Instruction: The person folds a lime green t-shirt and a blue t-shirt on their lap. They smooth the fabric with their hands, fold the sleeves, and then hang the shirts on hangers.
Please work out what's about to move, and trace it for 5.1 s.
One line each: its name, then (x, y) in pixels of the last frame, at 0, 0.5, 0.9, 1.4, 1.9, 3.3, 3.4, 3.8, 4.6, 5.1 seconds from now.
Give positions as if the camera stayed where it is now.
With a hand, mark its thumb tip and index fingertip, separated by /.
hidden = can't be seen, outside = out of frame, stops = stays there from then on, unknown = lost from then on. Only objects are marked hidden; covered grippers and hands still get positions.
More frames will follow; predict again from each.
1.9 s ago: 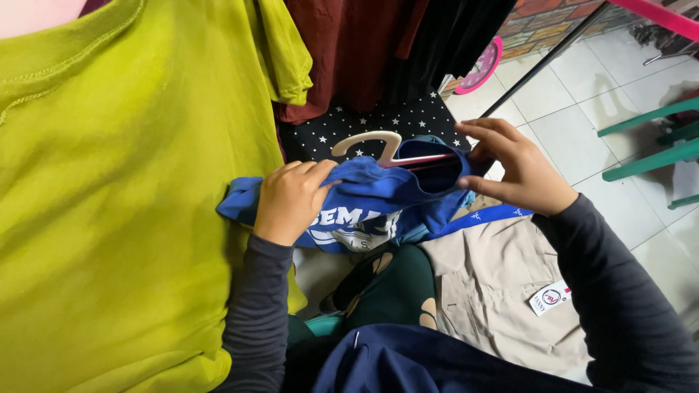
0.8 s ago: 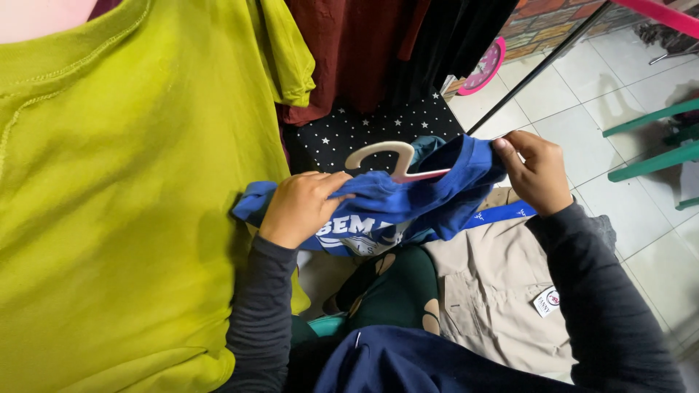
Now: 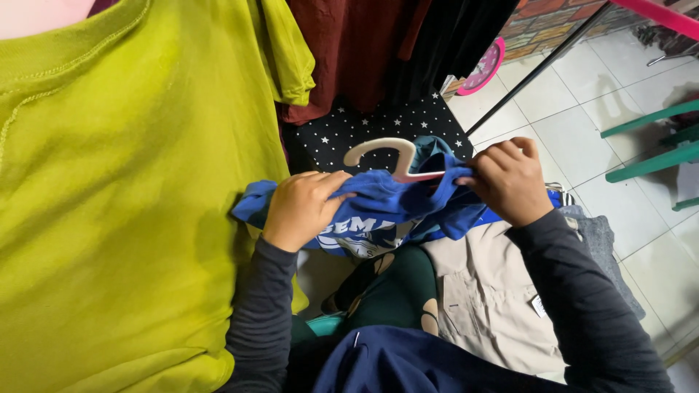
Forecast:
blue printed t-shirt: (377, 207) (385, 212) (394, 215) (402, 217) (410, 221) (420, 230) (420, 230) (415, 229) (412, 218) (410, 145)
pink plastic hanger: (403, 171) (412, 179) (428, 185) (462, 186) (460, 193) (456, 199) (457, 198) (458, 197) (472, 180) (508, 132)
left hand: (350, 196)/(350, 177) (356, 199)/(358, 185) (344, 200)/(351, 184) (331, 192)/(335, 173) (353, 191)/(344, 186) (349, 199)/(342, 191) (360, 200)/(344, 190) (359, 203)/(347, 179) (339, 165)/(339, 143) (426, 226)/(396, 147)
right hand: (453, 178)/(474, 164) (431, 187)/(448, 178) (451, 191)/(467, 183) (479, 197)/(505, 195) (473, 203)/(498, 198) (511, 204)/(527, 203) (513, 203)/(528, 203) (508, 204)/(529, 204) (522, 197)/(540, 202) (539, 197)/(560, 192)

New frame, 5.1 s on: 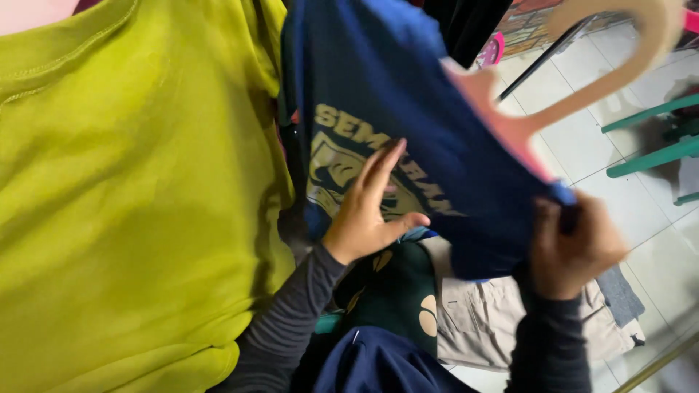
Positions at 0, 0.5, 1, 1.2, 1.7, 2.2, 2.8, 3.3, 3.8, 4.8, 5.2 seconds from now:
blue printed t-shirt: (415, 142) (367, 170) (389, 207) (400, 212) (407, 210) (410, 210) (449, 219) (418, 198) (416, 203) (365, 217) (369, 215)
pink plastic hanger: (513, 129) (352, 170) (406, 181) (427, 213) (440, 146) (432, 149) (470, 134) (442, 136) (438, 140) (369, 165) (367, 162)
left hand: (430, 221)/(401, 142) (382, 204)/(385, 194) (385, 269)/(415, 219) (368, 285)/(429, 239) (342, 212)/(344, 144) (354, 147)/(332, 139) (377, 129)/(350, 120) (373, 136)/(352, 124) (373, 138)/(357, 127) (373, 229)/(352, 199) (371, 231)/(351, 198)
right hand: (544, 195)/(565, 190) (363, 302)/(374, 246) (483, 160)/(517, 124) (490, 160)/(503, 110) (551, 141)/(555, 145) (525, 168)/(545, 165) (623, 166)/(647, 157) (531, 172)/(545, 158) (522, 180)/(536, 168) (420, 183)/(431, 175) (379, 210)/(390, 189)

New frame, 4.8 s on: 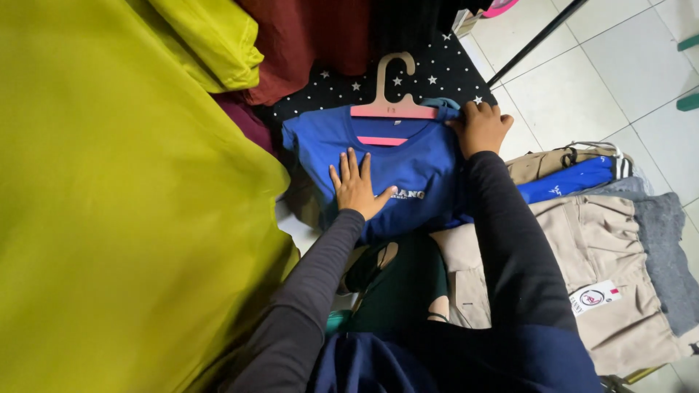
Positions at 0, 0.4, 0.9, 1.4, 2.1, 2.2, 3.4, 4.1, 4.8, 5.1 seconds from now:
right hand: (451, 124)/(466, 112) (399, 170)/(412, 142) (401, 175)/(413, 145) (439, 111)/(443, 113) (441, 110)/(440, 109) (447, 107)/(442, 107) (387, 140)/(396, 125) (393, 141)/(403, 131) (424, 137)/(442, 120) (427, 135)/(456, 121)

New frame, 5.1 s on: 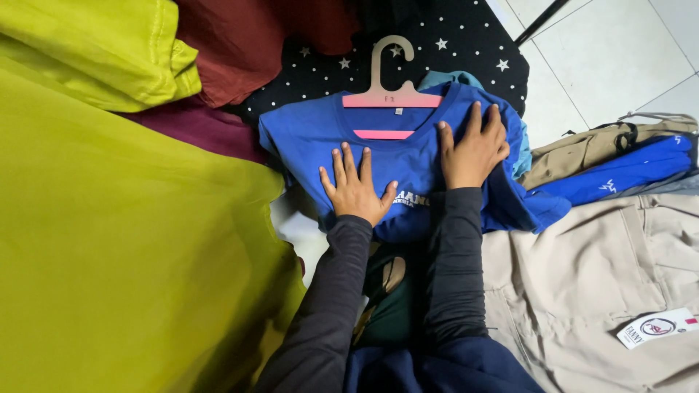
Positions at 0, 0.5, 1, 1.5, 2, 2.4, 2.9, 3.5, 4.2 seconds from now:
left hand: (393, 181)/(367, 149) (394, 180)/(368, 150) (394, 180)/(368, 150) (394, 180)/(368, 150) (394, 182)/(368, 151) (387, 198)/(367, 158) (332, 179)/(327, 161) (364, 169)/(351, 136) (372, 168)/(347, 128)
right hand: (439, 123)/(475, 104) (439, 122)/(481, 104) (414, 135)/(433, 102) (414, 138)/(421, 115) (418, 129)/(420, 115) (419, 133)/(425, 118) stops

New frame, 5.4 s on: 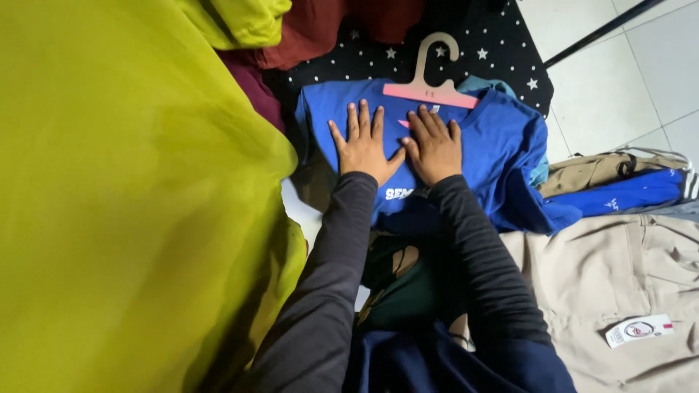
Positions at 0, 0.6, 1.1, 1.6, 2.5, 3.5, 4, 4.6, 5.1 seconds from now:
blue printed t-shirt: (417, 162) (421, 160) (423, 160) (427, 159) stops
right hand: (403, 139)/(410, 111) (425, 126)/(434, 120) (439, 153)/(465, 110) (469, 138)/(487, 104) (489, 129)/(508, 87) (487, 98)/(515, 99) (483, 93)/(494, 94) (457, 83)/(463, 80) (439, 102)/(451, 87)

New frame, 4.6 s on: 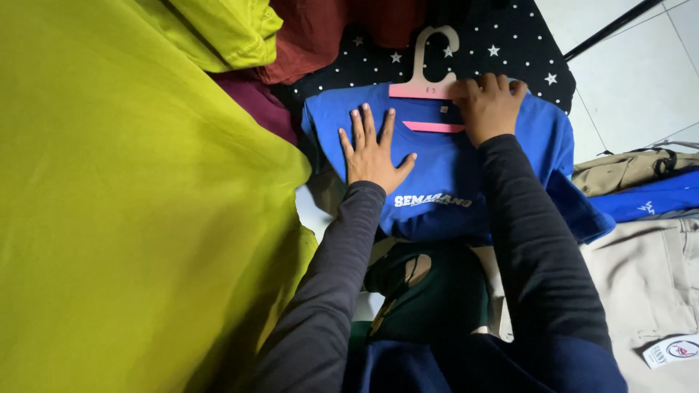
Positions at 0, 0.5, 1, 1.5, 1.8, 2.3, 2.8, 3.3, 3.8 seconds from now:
blue printed t-shirt: (439, 165) (436, 165) (435, 165) (427, 166) (429, 168) (423, 167) (422, 168) (421, 164) (435, 172)
pink plastic hanger: (424, 87) (420, 90) (419, 93) (419, 93) (419, 93) (419, 93) (419, 93) (416, 87) (455, 92)
left hand: (412, 157)/(392, 110) (411, 157)/(388, 111) (412, 157)/(388, 112) (409, 157)/(388, 112) (423, 190)/(415, 140) (414, 168)/(404, 113) (395, 134)/(370, 86) (361, 100)/(361, 79) (378, 116)/(381, 100)
right hand: (461, 89)/(468, 85) (443, 109)/(455, 93) (431, 140)/(466, 97) (433, 137)/(463, 99) (435, 139)/(464, 101) (434, 138)/(462, 102) (433, 139)/(462, 103) (436, 134)/(463, 94) (482, 123)/(544, 78)

